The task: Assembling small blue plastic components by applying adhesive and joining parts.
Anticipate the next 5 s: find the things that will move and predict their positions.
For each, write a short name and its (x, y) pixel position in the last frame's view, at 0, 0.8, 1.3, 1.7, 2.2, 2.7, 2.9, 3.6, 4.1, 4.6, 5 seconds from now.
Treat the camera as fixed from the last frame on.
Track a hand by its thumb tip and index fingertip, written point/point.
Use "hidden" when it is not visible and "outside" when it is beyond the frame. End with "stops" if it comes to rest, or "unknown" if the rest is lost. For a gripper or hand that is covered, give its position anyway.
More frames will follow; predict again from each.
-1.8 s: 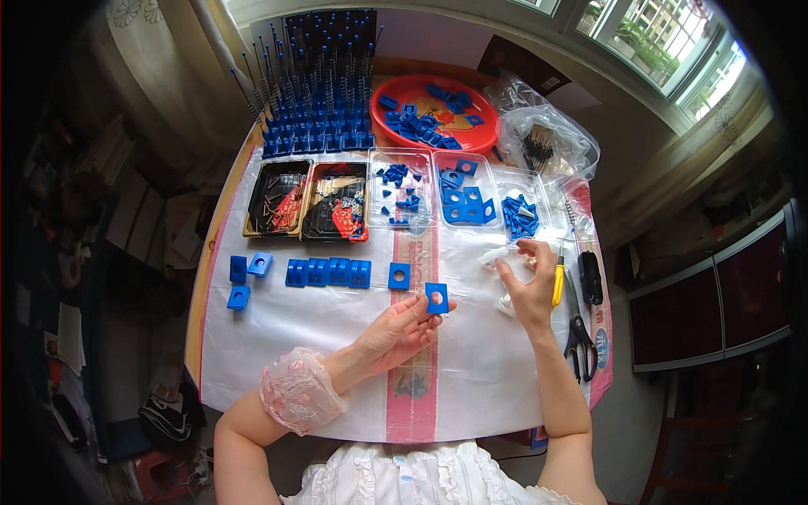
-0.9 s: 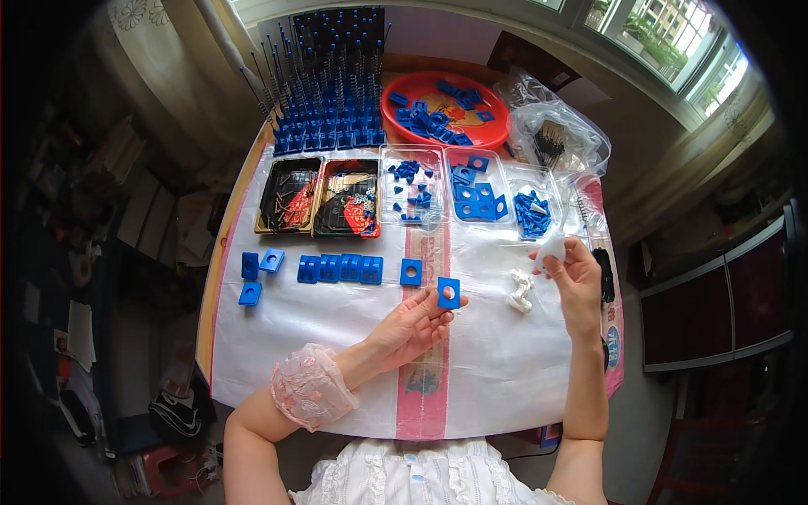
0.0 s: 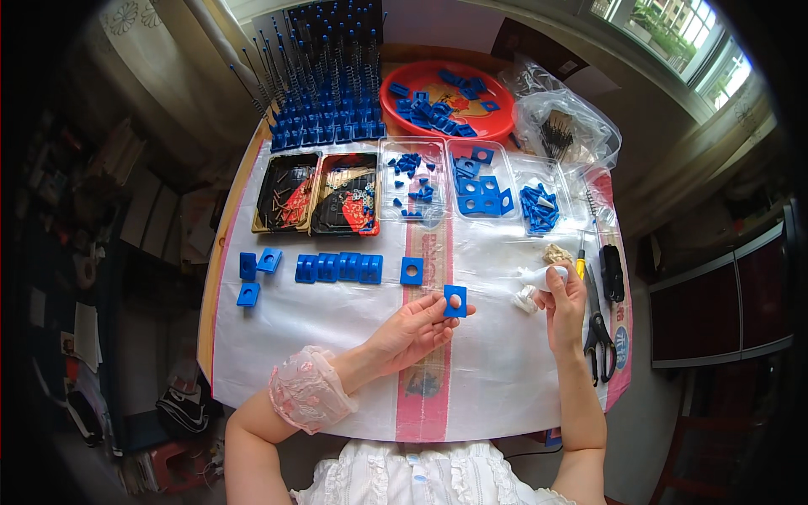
blue square plate with round hole: (454, 300) (458, 304) (458, 304) (457, 303) (451, 296) (451, 296) (451, 296) (443, 286) stops
small white glue bottle: (550, 276) (552, 293) (550, 296) (553, 291) (561, 285) (560, 287) (560, 287) (559, 292) (556, 293) (553, 296) (550, 300)
left hand: (443, 297)/(457, 302) (447, 302)/(462, 303) (450, 303)/(462, 303) (445, 300)/(459, 303) (438, 291)/(452, 298) (438, 291)/(452, 297) (437, 290)/(452, 298) (430, 286)/(442, 287) (428, 284)/(442, 289) (430, 286)/(443, 288) (432, 289)/(445, 288)
right hand: (552, 267)/(549, 275) (545, 285)/(551, 290) (544, 289)/(550, 293) (549, 280)/(551, 289) (558, 273)/(560, 284) (555, 278)/(557, 286) (556, 277)/(558, 285) (558, 281)/(559, 289) (552, 284)/(554, 291) (553, 286)/(553, 291) (545, 293)/(549, 296)

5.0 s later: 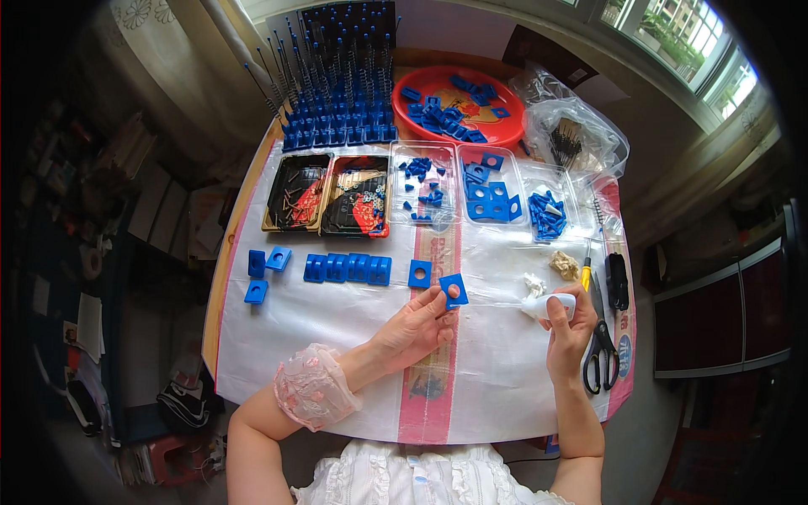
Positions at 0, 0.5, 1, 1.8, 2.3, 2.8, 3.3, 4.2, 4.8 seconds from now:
blue square plate with round hole: (453, 290) (454, 291) (452, 291) (455, 291) (451, 288) (454, 287) (452, 287) (460, 295) (468, 330)
small white glue bottle: (555, 306) (555, 306) (562, 286) (551, 268) (517, 260) (519, 262) (519, 262) (519, 262) hidden
left hand: (439, 292)/(452, 291) (438, 291)/(451, 292) (435, 287)/(451, 292) (443, 290)/(453, 291) (439, 287)/(449, 289) (439, 286)/(451, 289) (428, 286)/(452, 291) (435, 293)/(459, 299) (444, 324)/(482, 315)
right hand: (550, 298)/(554, 302) (549, 299)/(553, 302) (574, 275)/(567, 278) (539, 267)/(542, 255) (505, 266)/(512, 250) (518, 268)/(534, 238) (467, 338)/(481, 269) (450, 325)/(449, 273) (479, 337)/(473, 305)

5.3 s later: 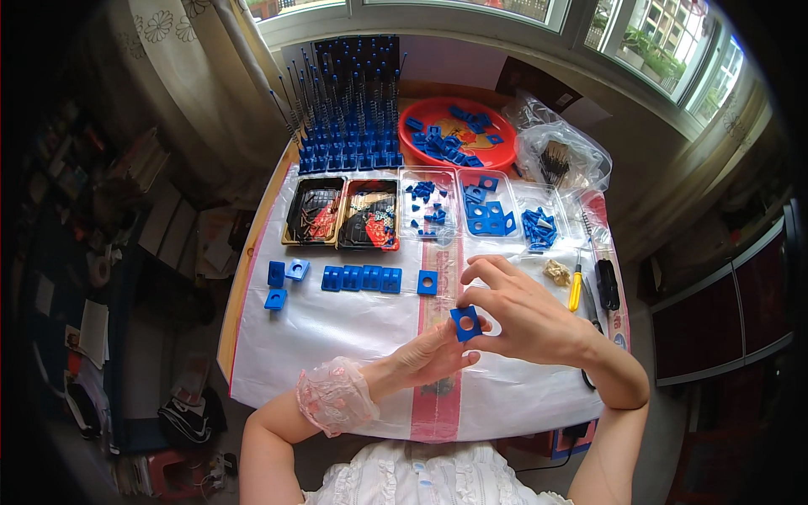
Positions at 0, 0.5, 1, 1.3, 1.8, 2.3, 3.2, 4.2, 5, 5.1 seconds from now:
blue square plate with round hole: (466, 323) (499, 307) (490, 311) (488, 301) (465, 311) (461, 318) stops
blue plastic angled bracket: (391, 280) (394, 278) (397, 275) (428, 277) (452, 313) (453, 320) stops
left hand: (447, 320)/(477, 314) (430, 300)/(422, 294) (403, 282)/(383, 272) (429, 287)/(424, 280) (442, 307)/(461, 308) (444, 315)/(464, 314) stops
right hand: (478, 337)/(473, 309) (504, 321)/(507, 294) (496, 325)/(497, 296) (495, 318)/(495, 287) (475, 327)/(471, 295) (473, 331)/(466, 300) stops

